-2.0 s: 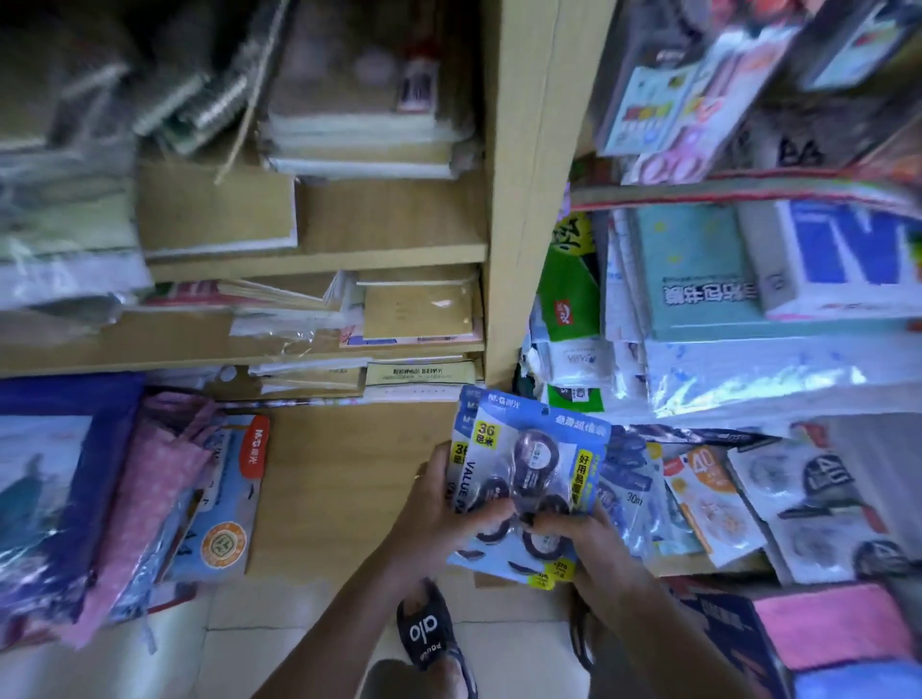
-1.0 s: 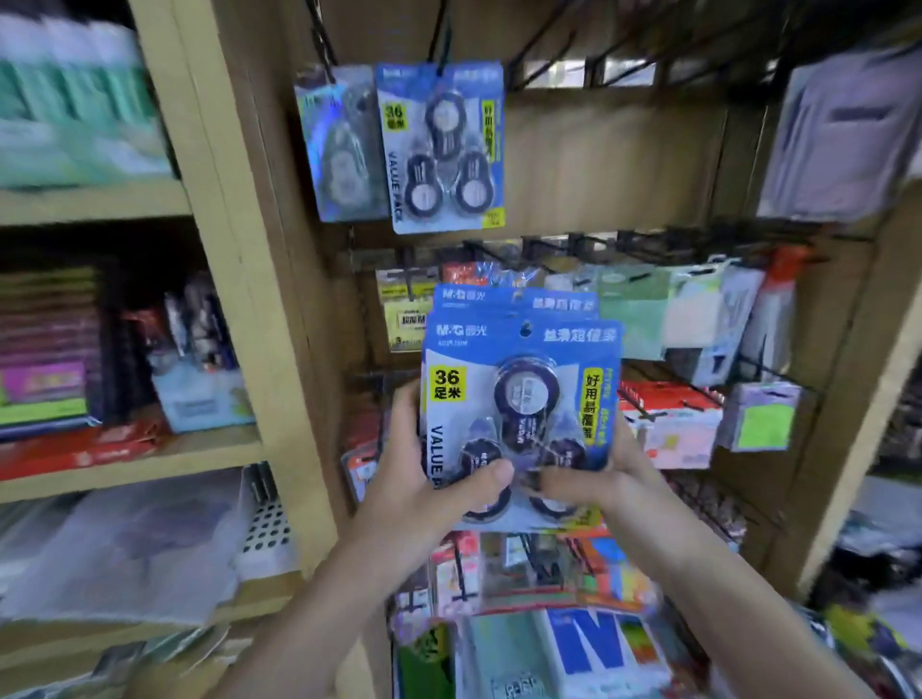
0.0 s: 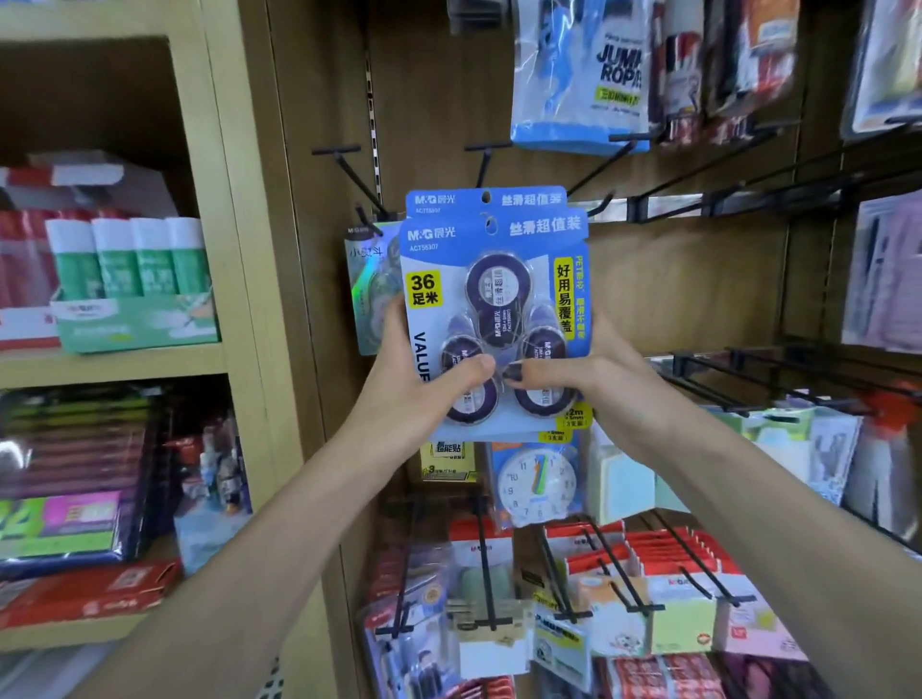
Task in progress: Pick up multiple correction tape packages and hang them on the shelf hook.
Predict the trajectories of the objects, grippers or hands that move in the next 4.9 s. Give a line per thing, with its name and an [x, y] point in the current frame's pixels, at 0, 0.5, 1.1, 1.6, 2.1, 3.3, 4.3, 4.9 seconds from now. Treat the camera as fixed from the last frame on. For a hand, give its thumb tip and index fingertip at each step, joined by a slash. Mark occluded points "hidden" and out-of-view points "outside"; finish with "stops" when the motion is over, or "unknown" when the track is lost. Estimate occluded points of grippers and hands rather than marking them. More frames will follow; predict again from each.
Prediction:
left hand: [484, 360]/[445, 292] [479, 347]/[441, 283] [483, 327]/[459, 287] [490, 332]/[466, 296] [497, 338]/[452, 286] [485, 360]/[445, 283] [476, 340]/[440, 253] [486, 337]/[454, 254]
right hand: [510, 387]/[517, 302] [501, 368]/[500, 313] [493, 350]/[482, 347] [499, 354]/[480, 335] [502, 361]/[500, 336] [508, 376]/[520, 273] [501, 350]/[502, 349] [510, 356]/[511, 287]

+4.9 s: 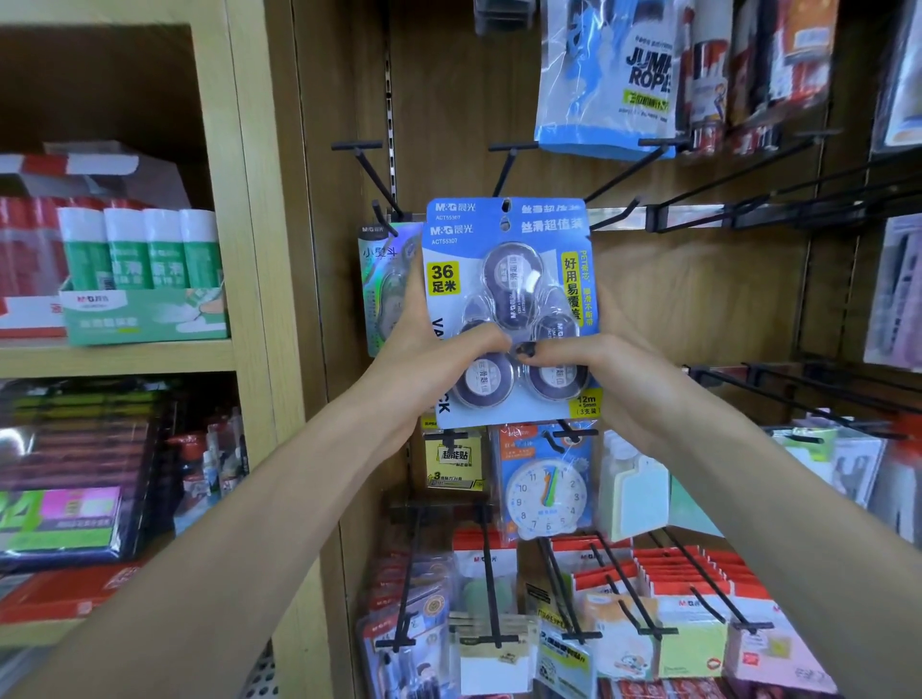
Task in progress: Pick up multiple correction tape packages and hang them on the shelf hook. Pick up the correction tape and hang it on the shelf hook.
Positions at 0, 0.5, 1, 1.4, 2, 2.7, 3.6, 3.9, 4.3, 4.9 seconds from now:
blue correction tape value packs: [510, 314] [512, 312] [508, 314] [507, 317] [506, 319] [510, 317] [503, 297] [500, 295] [501, 298] [511, 405]
left hand: [503, 342]/[472, 256] [507, 342]/[477, 259] [504, 332]/[475, 278] [508, 335]/[466, 279] [499, 339]/[441, 265] [498, 342]/[438, 260] [504, 300]/[453, 245] [506, 306]/[442, 242] [508, 319]/[437, 247] [532, 642]/[529, 605]
right hand: [528, 363]/[530, 292] [523, 360]/[524, 280] [518, 359]/[517, 308] [521, 364]/[530, 288] [516, 363]/[540, 300] [515, 357]/[544, 281] [493, 323]/[546, 255] [504, 327]/[559, 269] [506, 334]/[556, 295] [668, 578]/[703, 537]

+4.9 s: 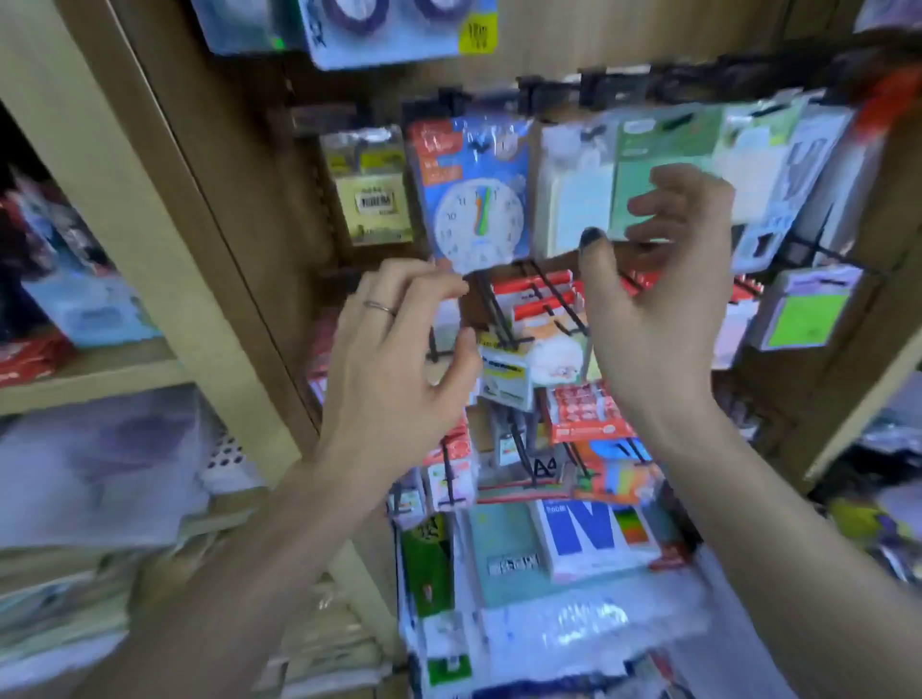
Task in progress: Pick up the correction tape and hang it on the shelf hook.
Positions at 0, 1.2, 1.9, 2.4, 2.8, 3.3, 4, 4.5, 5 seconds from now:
purple correction tape packs: hidden outside outside outside outside outside [567, 619] [522, 542] [635, 208]
teal correction tape pack: hidden outside outside outside outside outside [471, 590] [421, 443] [434, 213]
left hand: [457, 328]/[453, 297] outside outside outside outside outside [477, 604]/[489, 546] [457, 487]/[446, 524] [511, 151]/[539, 154]
right hand: [600, 244]/[642, 197] outside outside outside outside outside [555, 673]/[562, 587] [506, 623]/[529, 488] [661, 261]/[669, 116]

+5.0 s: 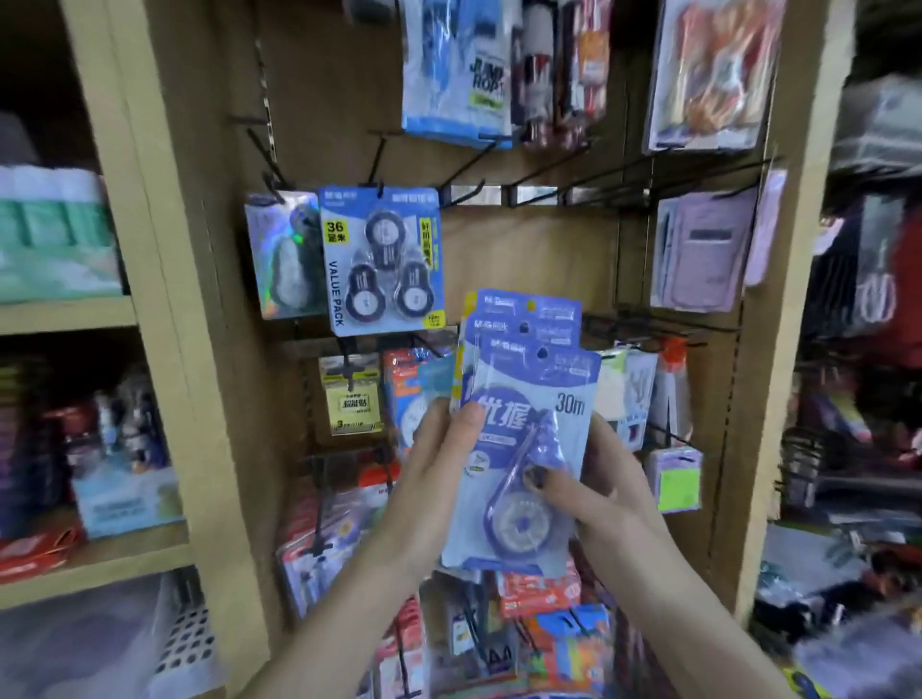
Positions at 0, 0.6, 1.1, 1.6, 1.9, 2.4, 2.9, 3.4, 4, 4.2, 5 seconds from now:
purple correction tape packs: [521, 447] [510, 335] [509, 295] [506, 289] [506, 286] [502, 267] [514, 275] [535, 290] [539, 297] [549, 289] [551, 287]
teal correction tape pack: [415, 450] [447, 251] [442, 237] [443, 245] [463, 285] [492, 344] [439, 267] [441, 286] [456, 281] [465, 273] [496, 234]
yellow correction tape pack: [465, 339] [516, 179] [498, 167] [499, 178] [493, 188] [470, 212] [491, 229] [491, 229] [491, 229] hidden hidden
left hand: [458, 401]/[474, 400] [499, 281]/[492, 263] [489, 239]/[479, 239] [480, 235]/[469, 252] [495, 218]/[466, 261] [486, 226]/[463, 270] [457, 247]/[474, 274] [449, 303]/[456, 298] [431, 281]/[438, 278] [433, 275]/[443, 264] [476, 219]/[495, 211]
right hand: [533, 478]/[530, 407] [522, 354]/[522, 304] [522, 309]/[509, 277] [515, 291]/[505, 269] [512, 283]/[491, 275] [506, 255]/[487, 249] [520, 264]/[494, 255] [542, 278]/[516, 268] [551, 289]/[513, 283] [564, 286]/[527, 272] [567, 287]/[534, 275]

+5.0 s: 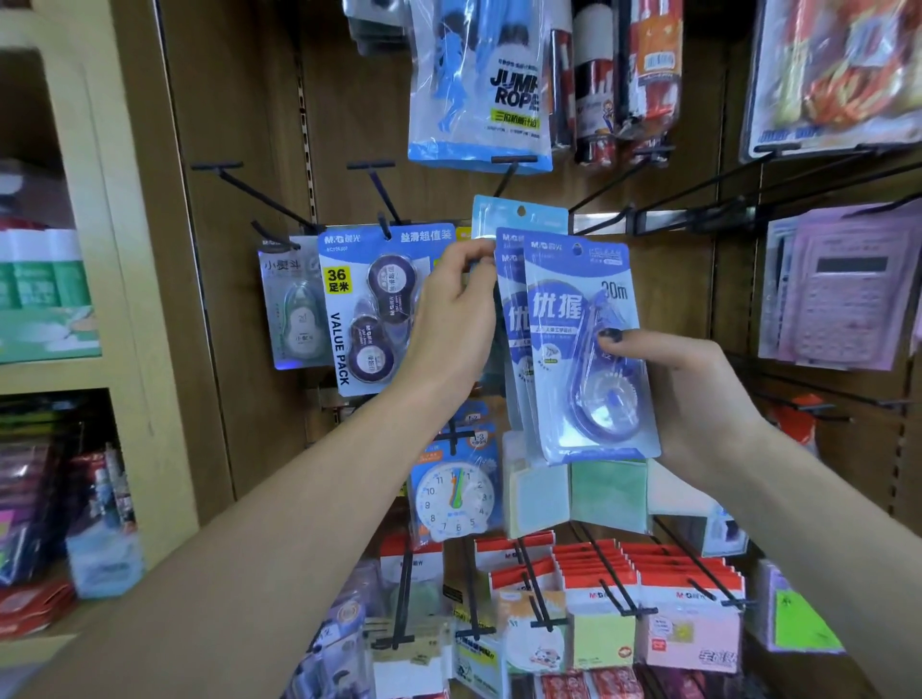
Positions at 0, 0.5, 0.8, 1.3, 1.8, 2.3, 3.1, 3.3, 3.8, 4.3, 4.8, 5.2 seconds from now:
purple correction tape packs: [585, 347] [577, 351] [573, 343] [551, 329] [542, 328] [543, 344] [538, 327] [539, 331] [525, 321] [521, 324] [542, 344] [522, 333]
teal correction tape pack: [497, 281] [492, 241] [488, 234] [481, 252] [472, 261] [472, 261] hidden hidden hidden hidden hidden hidden
left hand: [488, 258]/[510, 248] [513, 263]/[501, 252] [554, 286]/[502, 256] [547, 279]/[496, 257] [554, 291]/[504, 296] [523, 328]/[490, 281] [518, 303]/[467, 257] [511, 305]/[458, 267] [506, 313]/[477, 299] [514, 318]/[500, 325] [525, 353]/[505, 318] [493, 326]/[486, 301]
right hand: [602, 352]/[559, 331] [579, 362]/[554, 345] [581, 342]/[540, 315] [550, 316]/[524, 305] [544, 318]/[523, 309] [546, 358]/[517, 332] [538, 332]/[520, 305] [539, 335]/[516, 315] [520, 319]/[504, 314] [512, 313]/[502, 316] [543, 350]/[516, 340] [527, 343]/[515, 307]

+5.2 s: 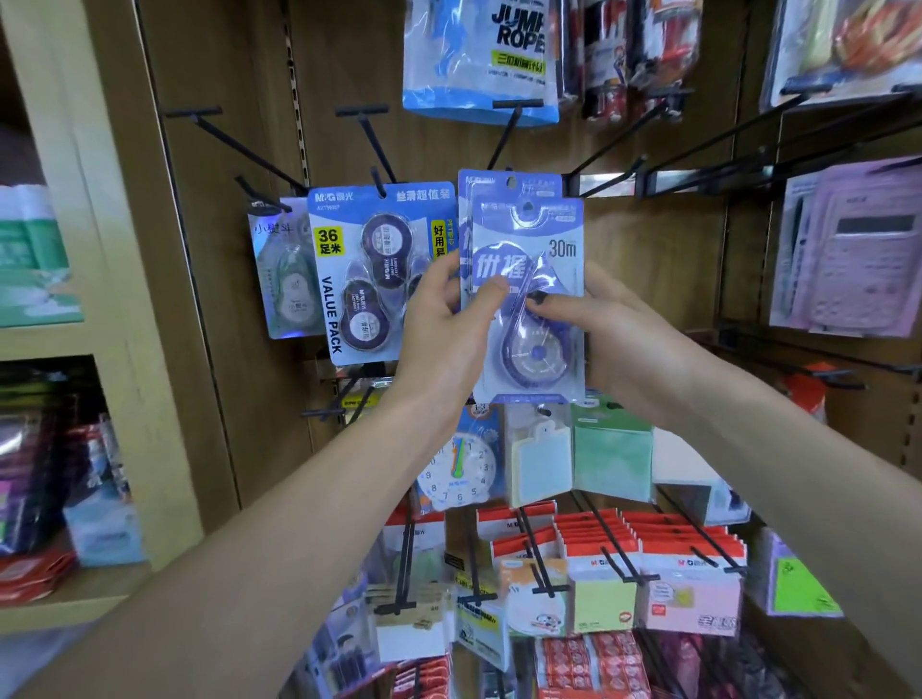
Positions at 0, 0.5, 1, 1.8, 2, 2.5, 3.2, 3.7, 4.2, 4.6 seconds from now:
purple correction tape packs: [526, 295] [528, 283] [523, 279] [532, 287] [535, 268] [519, 255] [495, 263] [493, 267] hidden hidden
left hand: [495, 289]/[488, 263] [497, 273]/[492, 250] [515, 267]/[474, 262] [520, 335]/[502, 321] [529, 342]/[497, 322] [519, 318]/[491, 306] [523, 331]/[493, 303] [489, 360]/[497, 334] outside outside
right hand: [530, 306]/[518, 268] [534, 295]/[529, 248] [518, 283]/[516, 266] [527, 283]/[530, 270] [535, 280]/[540, 245] [516, 261]/[523, 232] [487, 257]/[498, 254] [518, 292]/[546, 269] outside outside

